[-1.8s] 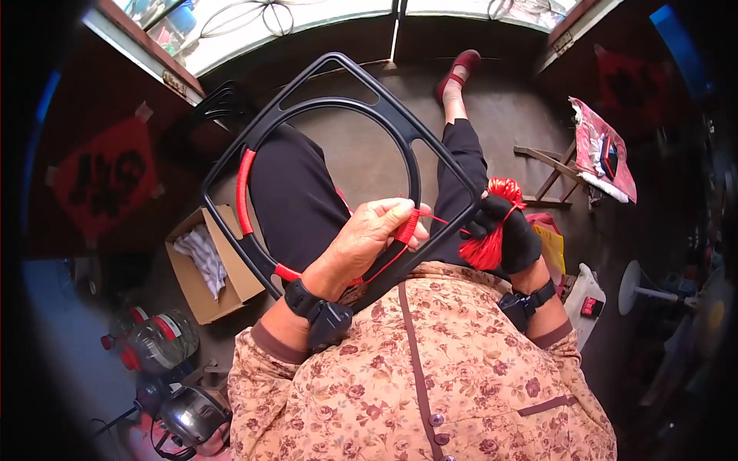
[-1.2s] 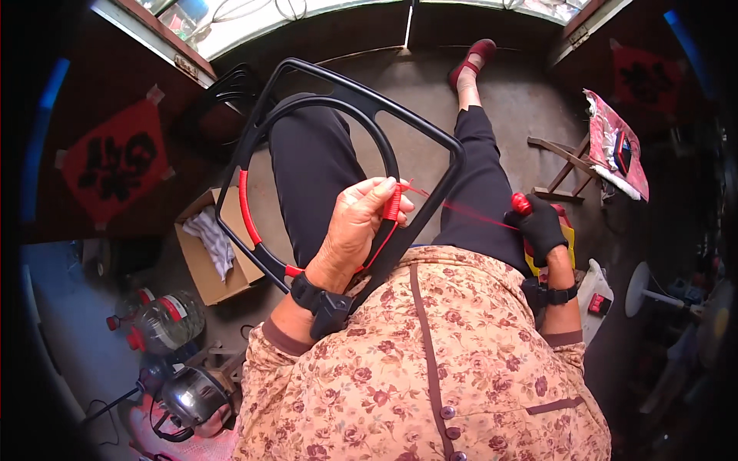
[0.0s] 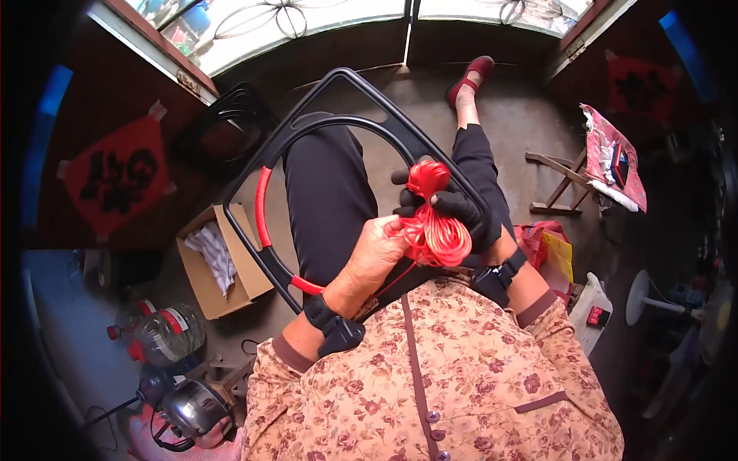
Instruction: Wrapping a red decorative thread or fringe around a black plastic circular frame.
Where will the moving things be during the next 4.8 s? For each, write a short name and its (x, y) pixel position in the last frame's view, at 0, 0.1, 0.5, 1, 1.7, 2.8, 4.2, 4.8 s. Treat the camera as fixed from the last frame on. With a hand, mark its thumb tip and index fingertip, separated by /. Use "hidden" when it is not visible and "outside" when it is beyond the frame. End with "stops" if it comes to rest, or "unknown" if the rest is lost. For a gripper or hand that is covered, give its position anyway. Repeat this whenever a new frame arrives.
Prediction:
bundle of red thread: (434, 219) (435, 215) (554, 234) (433, 171) (445, 213) (423, 228) (520, 215) (436, 218)
left hand: (421, 227)/(428, 226) (418, 222)/(426, 229) (405, 212)/(412, 219) (425, 220)/(431, 228) (420, 218)/(428, 230) (424, 222)/(432, 226) (414, 212)/(428, 224) (426, 224)/(436, 235)
right hand: (440, 197)/(408, 176) (445, 196)/(425, 183) (573, 206)/(556, 199) (458, 166)/(456, 151) (448, 204)/(436, 179) (425, 210)/(404, 176) (537, 193)/(526, 187) (452, 192)/(415, 197)

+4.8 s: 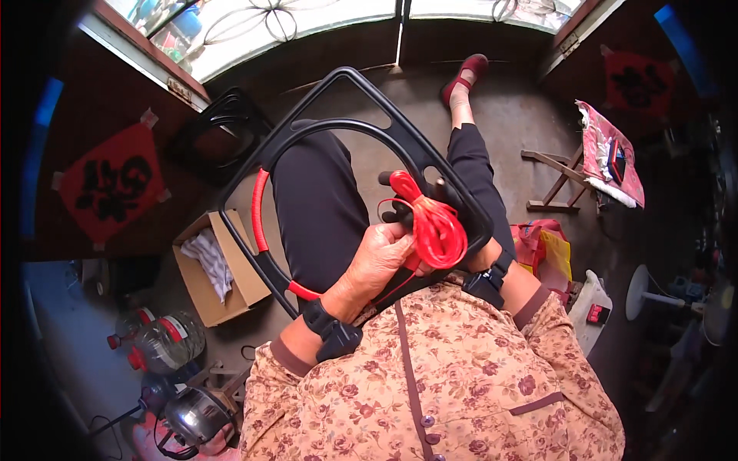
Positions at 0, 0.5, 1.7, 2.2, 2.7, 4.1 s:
bundle of red thread: (431, 222) (478, 231) (399, 180) (449, 247) (441, 232) (435, 225)
left hand: (420, 229)/(431, 240) (408, 219)/(416, 229) (424, 236)/(429, 243) (422, 235)/(428, 238) (424, 230)/(429, 240) (434, 232)/(437, 240)
right hand: (447, 197)/(409, 201) (486, 212)/(464, 187) (427, 172)/(425, 158) (438, 226)/(410, 194) (453, 222)/(457, 204) (430, 170)/(401, 174)

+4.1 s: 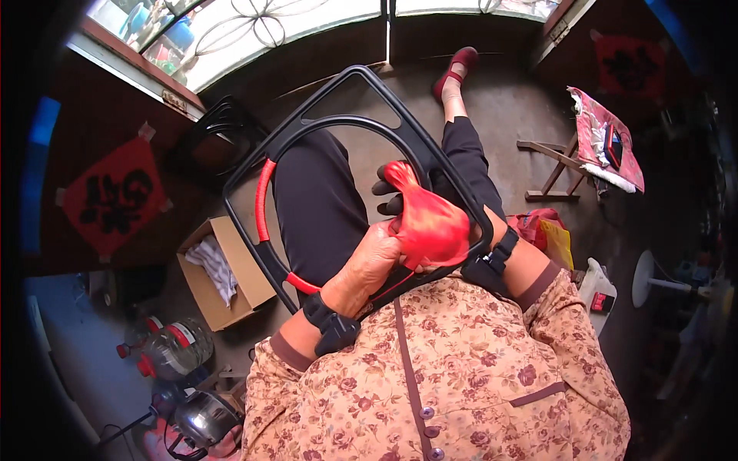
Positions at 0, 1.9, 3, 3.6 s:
bundle of red thread: (427, 219) (471, 162) (518, 216) (495, 201)
left hand: (424, 225)/(428, 233) (425, 224)/(432, 238) (412, 213)/(416, 226) (413, 220)/(413, 230)
right hand: (417, 164)/(390, 171) (480, 169)/(482, 154) (528, 202)/(509, 199) (494, 186)/(492, 173)

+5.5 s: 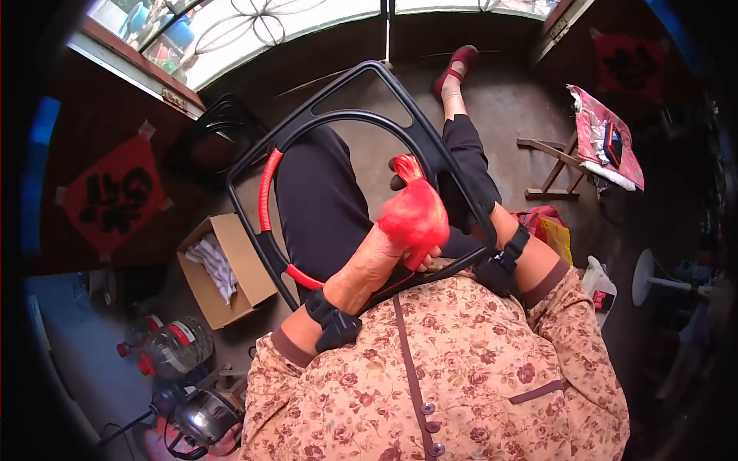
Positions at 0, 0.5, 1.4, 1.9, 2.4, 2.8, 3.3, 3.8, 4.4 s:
black plastic frame with circular opening: (355, 194) (346, 196) (344, 199) (343, 201) (345, 200) (339, 202) (339, 200) (356, 198) (346, 200)
bundle of red thread: (413, 210) (453, 222) (505, 218) (497, 189) (455, 216) (464, 235) (540, 230) (392, 184) (446, 229)
left hand: (427, 222)/(433, 232) (421, 218)/(426, 224) (405, 211)/(409, 219) (418, 218)/(430, 231) (429, 226)/(437, 236) (417, 215)/(425, 228) (406, 206)/(415, 215) (426, 226)/(431, 234) (421, 218)/(427, 227)
right hand: (430, 158)/(409, 161) (455, 221)/(447, 213) (520, 199)/(508, 182) (505, 177)/(503, 165) (458, 154)/(406, 167) (464, 220)/(451, 210) (549, 209)/(542, 208) (433, 160)/(424, 149) (455, 230)/(436, 197)

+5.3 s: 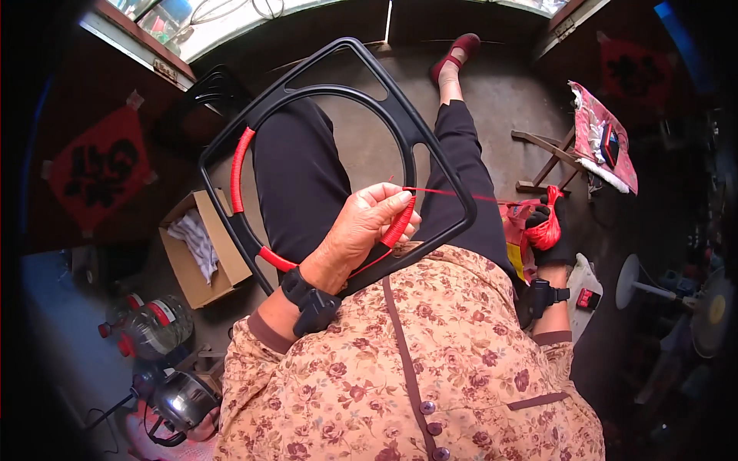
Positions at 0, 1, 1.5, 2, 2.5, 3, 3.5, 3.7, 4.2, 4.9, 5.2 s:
black plastic frame with circular opening: (330, 172) (336, 174) (337, 170) (344, 173) (334, 174) (338, 172) (347, 172) (344, 171) stops
bundle of red thread: (545, 221) (439, 212) (520, 241) (431, 126) (430, 213) (500, 235) (394, 150) (432, 212) (461, 236) (524, 211) (530, 225)
left hand: (404, 188)/(410, 198) (414, 200)/(420, 210) (407, 190)/(413, 198) (418, 205)/(423, 216) (414, 203)/(417, 210) (411, 194)/(417, 204) (418, 204)/(421, 213) (414, 200)/(420, 206) (415, 199)/(418, 206) (414, 205)/(421, 217) (413, 191)/(418, 204)
right hand: (561, 200)/(545, 201) (431, 167)/(399, 152) (531, 202)/(515, 198) (444, 135)/(441, 123) (433, 193)/(420, 181) (501, 204)/(485, 200) (432, 132)/(425, 124) (432, 134)/(403, 141) (460, 230)/(454, 219) (548, 183)/(531, 176) (548, 193)/(530, 186)

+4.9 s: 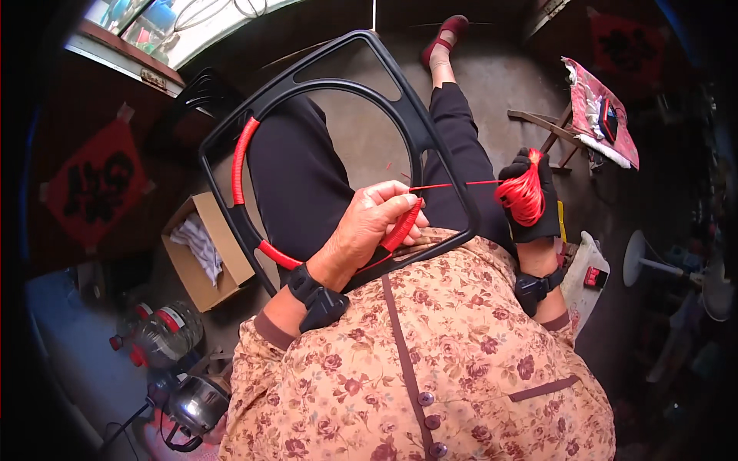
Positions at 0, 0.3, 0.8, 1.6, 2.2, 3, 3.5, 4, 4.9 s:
black plastic frame with circular opening: (333, 168) (333, 163) (336, 166) (332, 170) (322, 171) (309, 175) (293, 182) (318, 174) (324, 174)
bundle of red thread: (525, 190) (532, 204) (491, 151) (428, 189) (427, 206) (575, 180) (583, 175) (346, 162) (511, 222)
left hand: (411, 190)/(419, 202) (409, 176)/(415, 189) (405, 188)/(407, 196) (415, 188)/(420, 194) (404, 194)/(407, 205) (383, 189)/(390, 195) (360, 186)/(371, 189) (396, 203)/(407, 207) (397, 185)/(406, 192)
right hand: (547, 160)/(529, 154) (548, 171)/(529, 165) (497, 138)/(498, 128) (430, 188)/(424, 179) (430, 203)/(407, 178) (594, 160)/(578, 149) (600, 141)/(584, 145) (386, 132)/(368, 130) (505, 191)/(491, 176)

